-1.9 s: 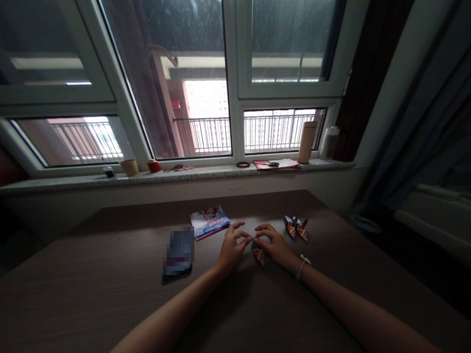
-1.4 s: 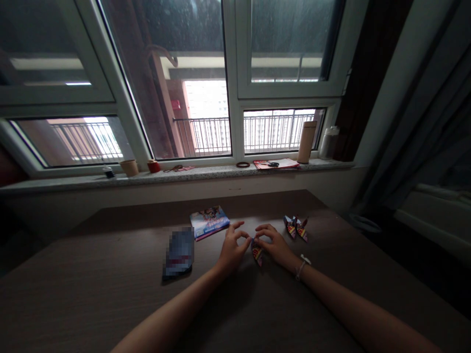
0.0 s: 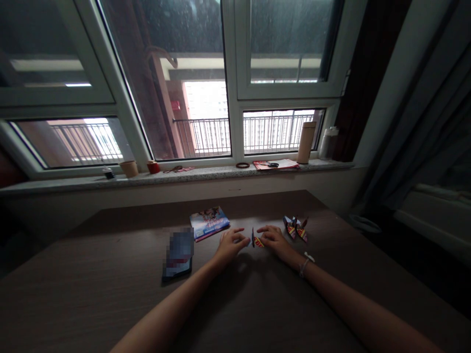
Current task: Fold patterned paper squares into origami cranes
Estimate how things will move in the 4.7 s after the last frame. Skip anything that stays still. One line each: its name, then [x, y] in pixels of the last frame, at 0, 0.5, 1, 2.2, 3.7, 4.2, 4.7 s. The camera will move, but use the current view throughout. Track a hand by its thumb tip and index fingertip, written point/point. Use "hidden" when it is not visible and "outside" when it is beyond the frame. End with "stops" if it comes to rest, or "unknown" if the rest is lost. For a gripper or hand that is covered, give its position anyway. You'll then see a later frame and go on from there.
left hand: [248, 238]/[247, 243] [250, 243]/[248, 247] [248, 241]/[247, 246] [249, 241]/[245, 245] [249, 249]/[249, 238] [248, 245]/[248, 238] [248, 245]/[248, 236]

